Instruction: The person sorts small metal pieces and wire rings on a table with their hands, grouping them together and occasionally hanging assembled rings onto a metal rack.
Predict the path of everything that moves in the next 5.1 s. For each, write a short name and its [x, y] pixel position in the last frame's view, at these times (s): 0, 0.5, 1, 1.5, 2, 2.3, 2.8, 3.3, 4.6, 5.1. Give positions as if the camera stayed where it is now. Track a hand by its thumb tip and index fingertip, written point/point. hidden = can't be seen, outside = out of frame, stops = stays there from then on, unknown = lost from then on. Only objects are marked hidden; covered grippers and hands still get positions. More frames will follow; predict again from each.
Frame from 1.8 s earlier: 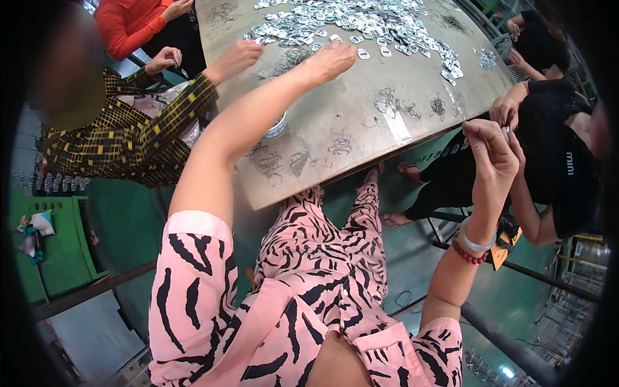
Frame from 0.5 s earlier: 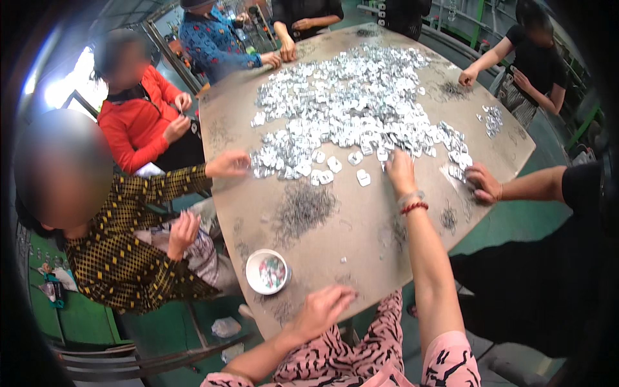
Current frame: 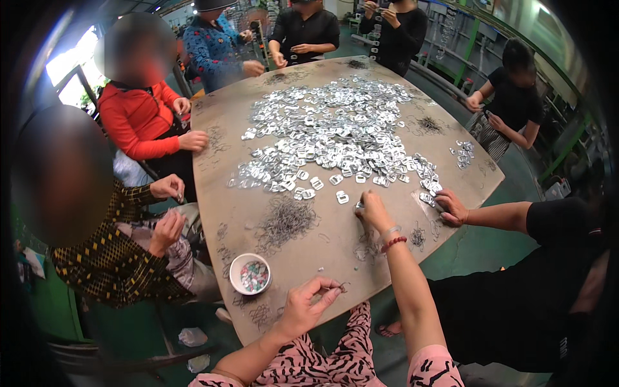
chain of metal buckles and wire hooks: [343, 287] [339, 279] [346, 292] [332, 317] [328, 322] [338, 323] [367, 328] [372, 327] [388, 340] hidden
silver metal buckle: [342, 196] [342, 196] [342, 196] [343, 192] [351, 208] [346, 240] [372, 325] [373, 324] hidden hidden
left hand: [337, 290]/[338, 286] [333, 289]/[330, 282] [340, 295]/[339, 289] [326, 318]/[324, 314] [320, 323]/[320, 319] [329, 325]/[327, 320] [360, 336]/[360, 333] [332, 258]/[335, 246] [382, 343]/[382, 337] [371, 350]/[376, 345]
right hand: [362, 205]/[363, 198] [351, 278]/[348, 264] [347, 298]/[350, 280] [344, 191]/[346, 185] [348, 213]/[350, 203] [347, 245]/[344, 237] [376, 330]/[379, 323] [380, 330]/[388, 326] [391, 339]/[395, 336] [362, 177]/[367, 161]

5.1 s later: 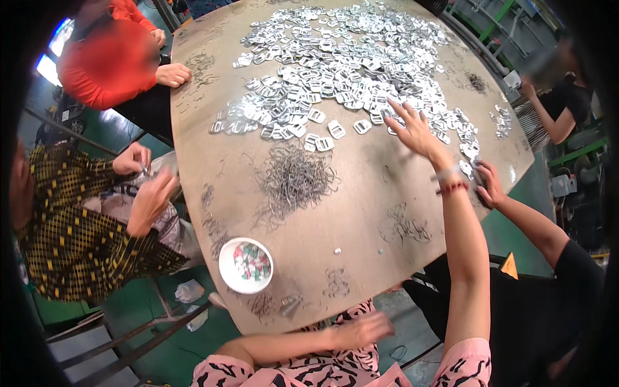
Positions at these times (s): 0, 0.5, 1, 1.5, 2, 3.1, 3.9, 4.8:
chain of metal buckles and wire hooks: hidden hidden hidden hidden hidden [392, 336] [401, 347] [380, 335]
handful of silver metal buckles: [387, 104] [375, 94] [373, 164] [364, 179] stops
silver metal buckle: hidden hidden hidden [367, 221] [357, 228] [394, 337] [406, 344] [387, 335]
left hand: [383, 336]/[389, 330] [387, 331]/[391, 325] [390, 345]/[391, 342] [382, 355]/[382, 353] [369, 345]/[369, 345] [341, 278]/[340, 264] [307, 166]/[306, 162] [385, 328]/[385, 324]
right hand: [389, 122]/[394, 103] [362, 91]/[373, 80] [368, 156]/[374, 144] [376, 195]/[372, 167] [361, 231]/[363, 211] [403, 339]/[406, 334] [414, 344]/[418, 340] [392, 337]/[395, 330]

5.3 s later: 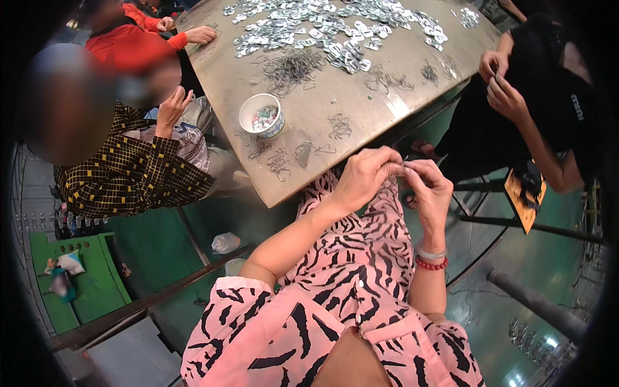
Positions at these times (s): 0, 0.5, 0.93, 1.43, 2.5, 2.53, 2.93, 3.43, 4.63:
chain of metal buckles and wire hooks: [402, 167] [395, 172] [388, 176] [390, 175] [393, 182] [393, 182] [403, 185] [396, 172] [407, 164]
silver metal buckle: hidden hidden [375, 106] [400, 147] [407, 177] [406, 177] [411, 173] [407, 162] hidden
left hand: [396, 167]/[394, 163] [391, 182]/[389, 175] [386, 171]/[384, 166] [391, 165]/[387, 159] [329, 112]/[327, 111] [327, 106]/[327, 106] [311, 74]/[310, 75] [354, 67]/[360, 63] [393, 166]/[394, 159]
right hand: [409, 167]/[407, 163] [358, 75]/[345, 69] [379, 106]/[381, 100] [407, 154]/[409, 144] [417, 184]/[421, 176] [415, 185]/[419, 177] [418, 181]/[423, 173] [416, 167]/[421, 160] [417, 134]/[412, 135]

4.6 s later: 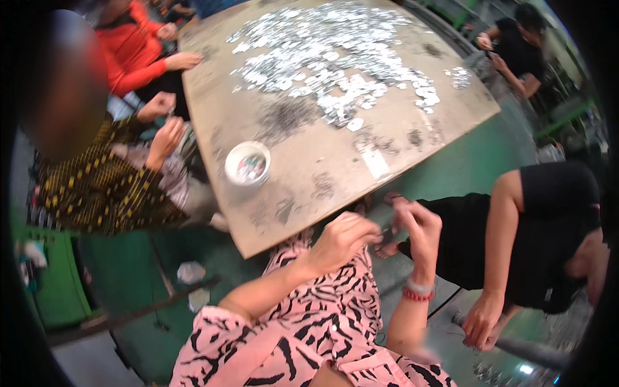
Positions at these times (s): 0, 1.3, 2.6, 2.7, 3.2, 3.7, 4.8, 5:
chain of metal buckles and wire hooks: [383, 234] [370, 210] [364, 240] [364, 239] [361, 246] hidden [373, 203] [372, 207]
silver metal buckle: [355, 124] [372, 207] [369, 222] [368, 224] hidden hidden hidden hidden
left hand: [371, 237]/[372, 231] [365, 223]/[363, 217] [337, 169]/[337, 165] [353, 203]/[353, 198] [366, 229]/[367, 224] [358, 226]/[359, 219] [367, 215]/[365, 210] [364, 218]/[363, 211]
right hand: [396, 206]/[391, 206] [381, 215]/[383, 205] [381, 231]/[383, 220] [381, 233]/[383, 223] [373, 235]/[376, 226] [378, 154]/[373, 148] [379, 207]/[382, 197] [381, 207]/[384, 197]

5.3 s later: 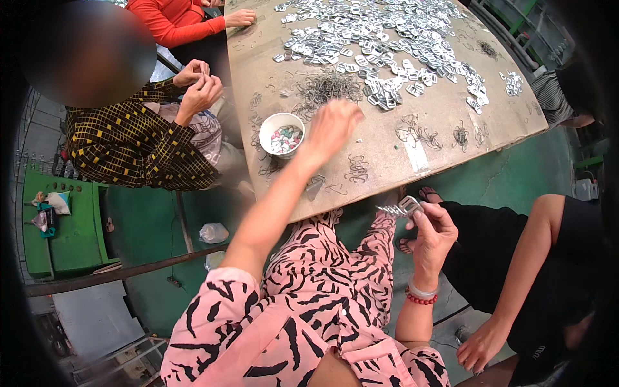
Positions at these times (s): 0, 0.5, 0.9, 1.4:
chain of metal buckles and wire hooks: [397, 209] [397, 219] [392, 223] [408, 214]
left hand: [360, 120]/[356, 115] [335, 90]/[337, 87] [386, 165]/[387, 159] [399, 214]/[401, 206]

